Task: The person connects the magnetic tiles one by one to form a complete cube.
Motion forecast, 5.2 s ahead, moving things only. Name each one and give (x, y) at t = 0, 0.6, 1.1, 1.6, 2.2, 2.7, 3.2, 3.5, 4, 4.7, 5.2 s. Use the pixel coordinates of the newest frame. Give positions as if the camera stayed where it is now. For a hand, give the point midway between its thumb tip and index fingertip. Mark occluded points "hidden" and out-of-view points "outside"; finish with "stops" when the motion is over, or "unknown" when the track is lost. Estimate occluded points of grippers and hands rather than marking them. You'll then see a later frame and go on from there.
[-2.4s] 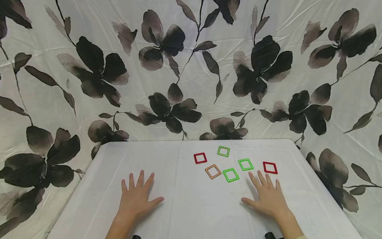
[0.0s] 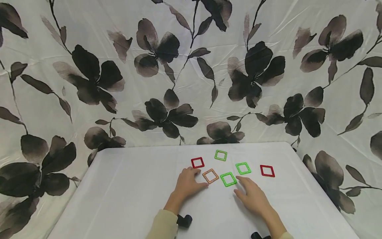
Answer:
orange square magnetic tile: (211, 176) (211, 176) (208, 177) (197, 188) (190, 195) stops
bright green square magnetic tile: (229, 179) (229, 179) (229, 179) (229, 179) (229, 179) (228, 179) (228, 179) (228, 181) (223, 181) (216, 178) (206, 180)
left hand: (199, 176) (202, 177) (199, 179) (188, 187) (181, 193) stops
right hand: (229, 182) (228, 180) (227, 177) (225, 174) (224, 172) (222, 172) (223, 174) (223, 175) (220, 175) (213, 175) (204, 176)

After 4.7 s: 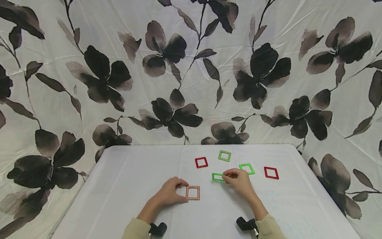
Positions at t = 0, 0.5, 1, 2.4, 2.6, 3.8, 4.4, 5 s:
bright green square magnetic tile: (219, 178) (210, 179) (202, 180) (193, 182) (193, 182) (193, 182) (191, 183) (190, 184)
left hand: (184, 192) (184, 191) (184, 191) (183, 191) (183, 190) (181, 185) (181, 182) (182, 187)
right hand: (217, 175) (208, 176) (201, 177) (192, 178) (192, 178) (192, 177) (190, 177) (188, 177)

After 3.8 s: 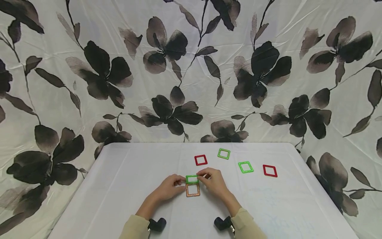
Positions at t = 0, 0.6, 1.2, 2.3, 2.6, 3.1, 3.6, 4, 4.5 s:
right hand: (191, 175) (190, 175) (187, 174) (222, 162) (236, 162) (244, 166) (243, 168) stops

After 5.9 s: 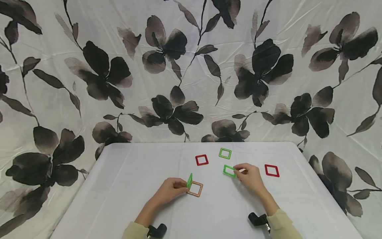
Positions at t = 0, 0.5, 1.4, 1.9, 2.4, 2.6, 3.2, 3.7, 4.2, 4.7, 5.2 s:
bright green square magnetic tile: (190, 181) (189, 182) (189, 182) (190, 182) (190, 182) (190, 182) (190, 184) (190, 186) (189, 187) (190, 192) (191, 195)
bright green square magnetic tile: (230, 171) (214, 174) (200, 177) (198, 179) (198, 178) (198, 178) (198, 178) (195, 179) (194, 179) (192, 182) (192, 183)
left hand: (183, 186) (183, 186) (183, 186) (183, 186) (183, 187) (182, 184) (181, 178) (183, 176) (183, 175) (183, 179) (182, 183)
right hand: (227, 169) (211, 171) (197, 174) (196, 175) (196, 176) (197, 175) (196, 174) (194, 173) (193, 175) (191, 175) (190, 176)

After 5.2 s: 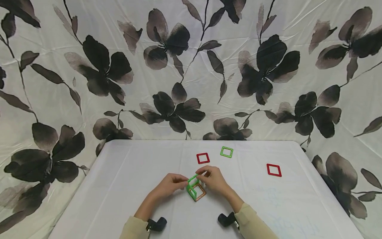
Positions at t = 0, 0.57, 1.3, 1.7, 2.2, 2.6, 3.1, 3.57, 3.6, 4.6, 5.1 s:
lime green square magnetic tile: (227, 152) (227, 152) (227, 152) (226, 152) (226, 151) (226, 152) (226, 154) (226, 157) (226, 158) (213, 176) (209, 182)
right hand: (191, 174) (198, 166) (221, 145) (222, 149) (224, 152) (223, 152) (224, 151) (223, 153) (223, 153) (210, 175) (206, 181)

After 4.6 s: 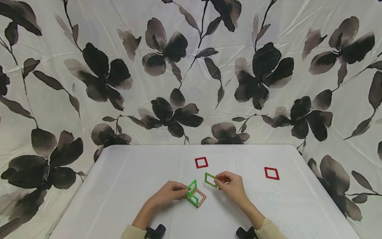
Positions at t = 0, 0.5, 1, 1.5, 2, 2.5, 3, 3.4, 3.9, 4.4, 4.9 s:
lime green square magnetic tile: (211, 180) (208, 185) (204, 188) (203, 189) (202, 189) (202, 188) (197, 184) stops
left hand: (184, 189) (183, 189) (183, 190) (183, 190) (183, 190) (183, 192) (182, 191) (183, 181) stops
right hand: (209, 178) (205, 185) (202, 187) (200, 188) (200, 191) (200, 188) (197, 181) (196, 178) (197, 189) (197, 193) (197, 193)

